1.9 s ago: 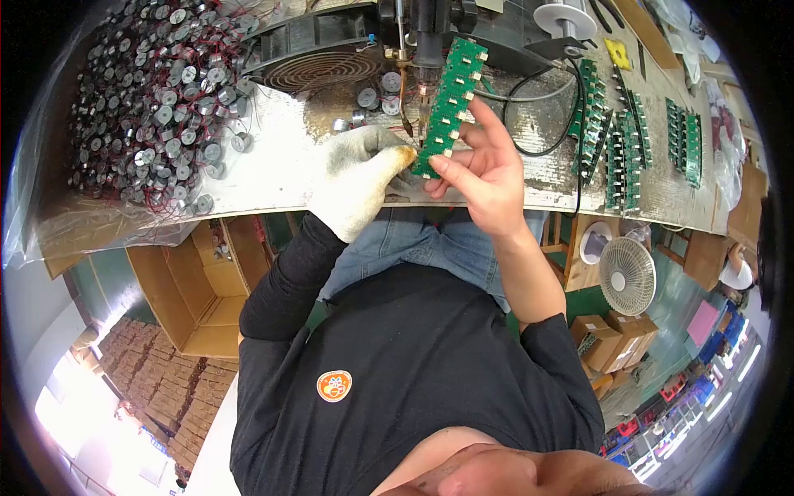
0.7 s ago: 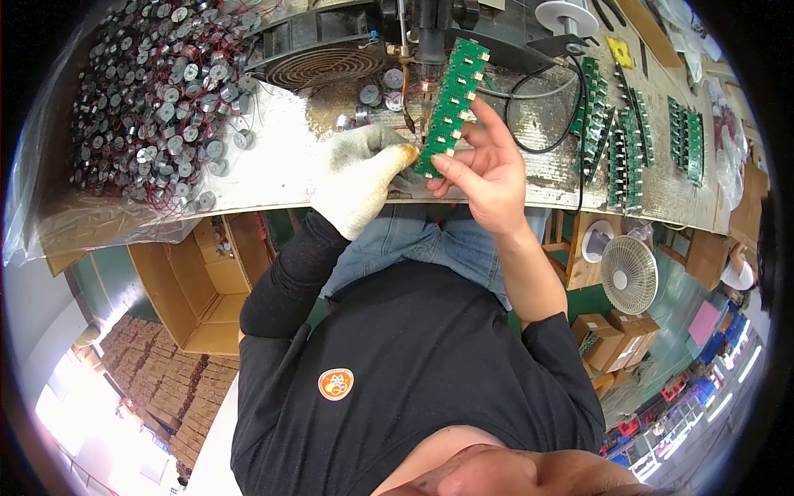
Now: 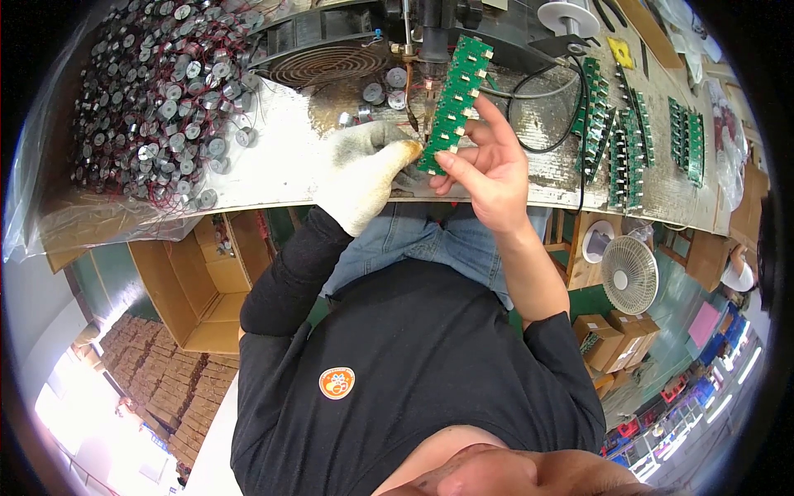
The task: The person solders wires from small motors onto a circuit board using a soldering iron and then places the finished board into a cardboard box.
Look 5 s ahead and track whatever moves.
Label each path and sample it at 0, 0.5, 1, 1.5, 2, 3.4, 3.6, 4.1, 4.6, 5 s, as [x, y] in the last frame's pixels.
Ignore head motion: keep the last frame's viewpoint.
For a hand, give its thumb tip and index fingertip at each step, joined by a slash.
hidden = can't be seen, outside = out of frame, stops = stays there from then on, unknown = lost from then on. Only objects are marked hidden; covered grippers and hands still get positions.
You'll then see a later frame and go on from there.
green circuit board strip: [455, 105] [454, 109] [455, 125] [449, 127] [449, 127] [449, 127] [449, 127] [449, 127] [452, 118] [454, 115]
right hand: [446, 160]/[470, 93] [445, 161]/[470, 97] [450, 172]/[467, 118] [494, 84]/[518, 31] [439, 14]/outside [434, 18]/outside [435, 18]/outside [525, 118]/[554, 91] [427, 167]/[461, 139] [442, 174]/[467, 130]

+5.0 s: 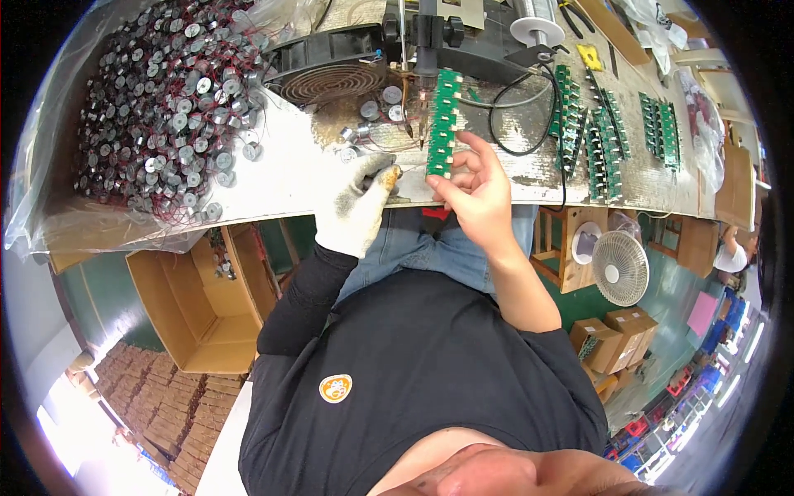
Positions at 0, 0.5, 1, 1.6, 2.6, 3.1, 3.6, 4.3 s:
left hand: [391, 175]/[391, 162] [398, 174]/[398, 160] [405, 167]/[403, 160] [400, 158]/[404, 159] [404, 161]/[406, 163] [406, 164]/[407, 164] [407, 166]/[407, 170] [294, 149]/[273, 143]

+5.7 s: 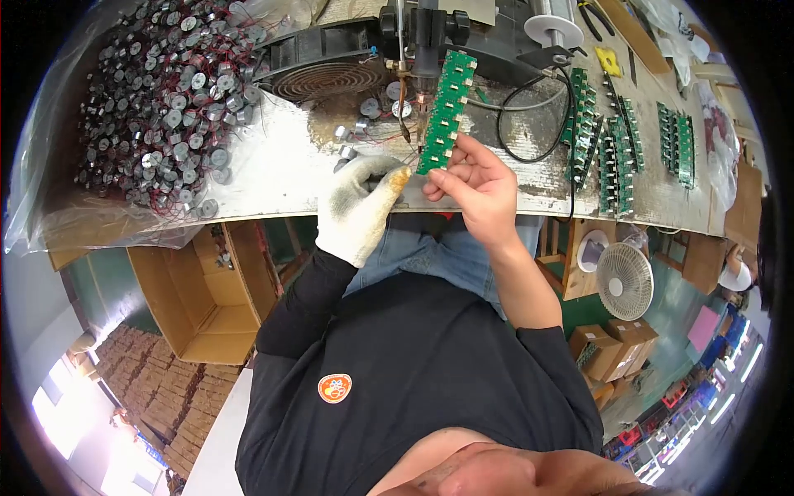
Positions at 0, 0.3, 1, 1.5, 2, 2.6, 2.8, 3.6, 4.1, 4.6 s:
green circuit board strip: [447, 113] [451, 110] [454, 102] [455, 107] [450, 108] [451, 104] [448, 108] [506, 208] [535, 181] [500, 123]
left hand: [399, 174]/[400, 172] [404, 168]/[403, 169] [398, 161]/[397, 161] [401, 162]/[400, 164] [401, 167]/[401, 168] [402, 164]/[402, 165] [401, 164]/[403, 168] [459, 237]/[457, 209] [552, 204]/[548, 186] [522, 137]/[521, 123]
right hand: [438, 177]/[447, 131] [440, 175]/[452, 128] [440, 169]/[454, 122] [439, 171]/[452, 125] [438, 173]/[449, 125] [440, 171]/[452, 121] [437, 173]/[449, 124] [489, 270]/[504, 233] [601, 181]/[595, 171] [566, 123]/[558, 128]

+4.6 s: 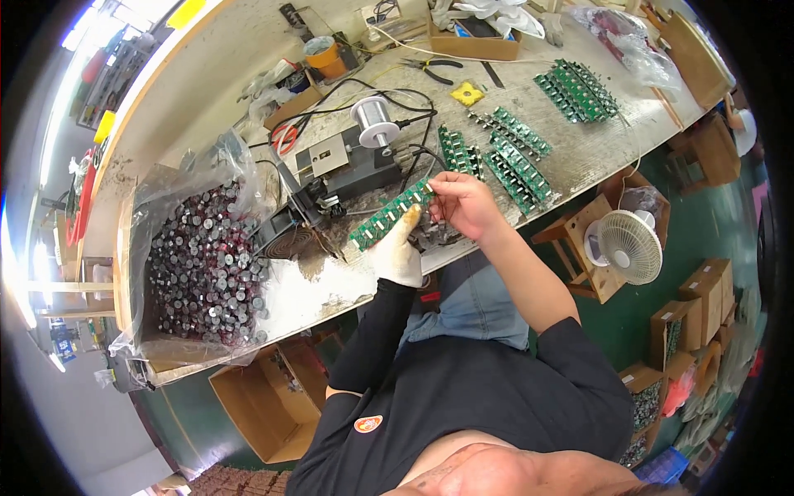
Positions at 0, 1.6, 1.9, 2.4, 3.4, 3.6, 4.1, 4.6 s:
green circuit board strip: [392, 215] [417, 194] [418, 196] [417, 192] [424, 189] [430, 187] stops
left hand: [413, 213]/[410, 203] [427, 200]/[415, 186] [431, 205]/[418, 195] [431, 196]/[420, 187] [421, 199]/[419, 189] [429, 200]/[420, 196] [425, 203]/[422, 200] [428, 200]/[425, 191]
right hand: [435, 180]/[432, 188] [447, 173]/[436, 175] [445, 174]/[443, 170] [440, 174]/[433, 167] [447, 179]/[434, 178] [438, 182]/[433, 166] [436, 185]/[433, 174] [444, 178]/[431, 173]

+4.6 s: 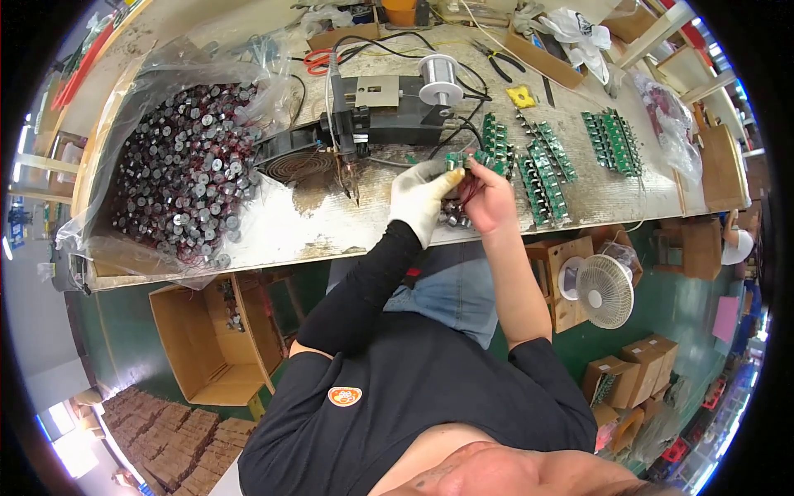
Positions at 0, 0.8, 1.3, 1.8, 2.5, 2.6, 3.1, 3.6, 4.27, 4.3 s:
green circuit board strip: [464, 162] [292, 278] [197, 316] hidden hidden hidden hidden hidden hidden hidden
green circuit board strip: hidden hidden [533, 154] [545, 168] [536, 218] [533, 220] [503, 193] [437, 225] [430, 221] [426, 222]
small silver motor with wires: hidden hidden hidden hidden [226, 253] [226, 253] [236, 247] [293, 250] [341, 240] [342, 241]
left hand: [459, 176]/[456, 166] [314, 270]/[318, 261] [203, 313]/[205, 309] [213, 293]/[205, 295] [210, 247]/[207, 249] [205, 244]/[205, 246] [223, 235]/[222, 229] [278, 230]/[288, 226] [333, 226]/[334, 219] [335, 226]/[336, 220]
right hand: [477, 162]/[466, 152] [516, 177]/[531, 166] [528, 165]/[540, 156] [552, 177]/[559, 165] [554, 248]/[548, 208] [532, 245]/[543, 209] [502, 220]/[504, 213] [439, 223]/[452, 231] [430, 209]/[434, 195] [428, 210]/[431, 196]

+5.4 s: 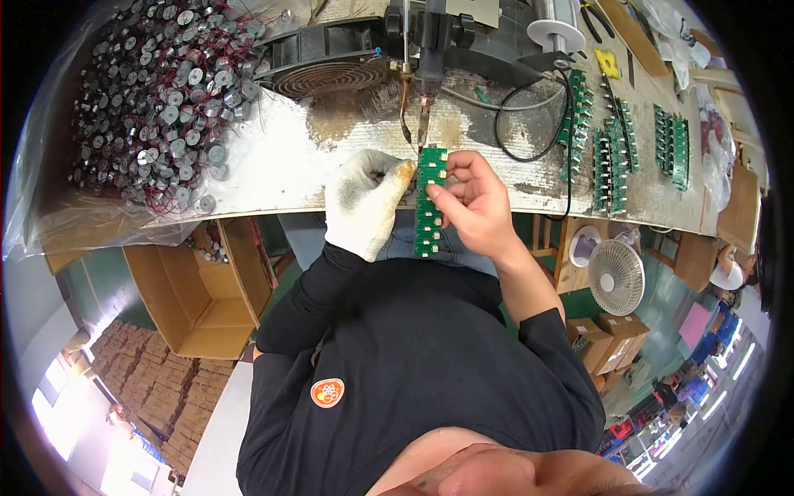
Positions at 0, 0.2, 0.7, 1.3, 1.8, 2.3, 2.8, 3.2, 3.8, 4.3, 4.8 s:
green circuit board strip: [429, 202] [430, 200] [428, 198] [427, 201] [427, 201] [430, 201] [449, 186] [445, 172] [441, 169] [436, 167] [431, 179]
small silver motor with wires: [249, 91] [249, 91] [249, 91] [249, 91] [249, 91] [249, 91] [249, 91] [249, 91] [260, 161] hidden hidden
left hand: [405, 167]/[400, 177] [405, 167]/[400, 175] [403, 166]/[394, 174] [402, 166]/[397, 174] [400, 158]/[398, 172] [402, 162]/[398, 169] [354, 169]/[325, 138] [245, 98]/[234, 118] [250, 149]/[258, 141] [344, 172]/[349, 163] [394, 180]/[399, 173]
right hand: [433, 192]/[440, 171] [432, 190]/[441, 170] [432, 189]/[441, 167] [432, 192]/[441, 171] [430, 193]/[441, 170] [432, 195]/[442, 175] [456, 163]/[456, 149] [442, 176]/[449, 140] [437, 188]/[446, 138] [433, 190]/[448, 133] [430, 203]/[440, 144]

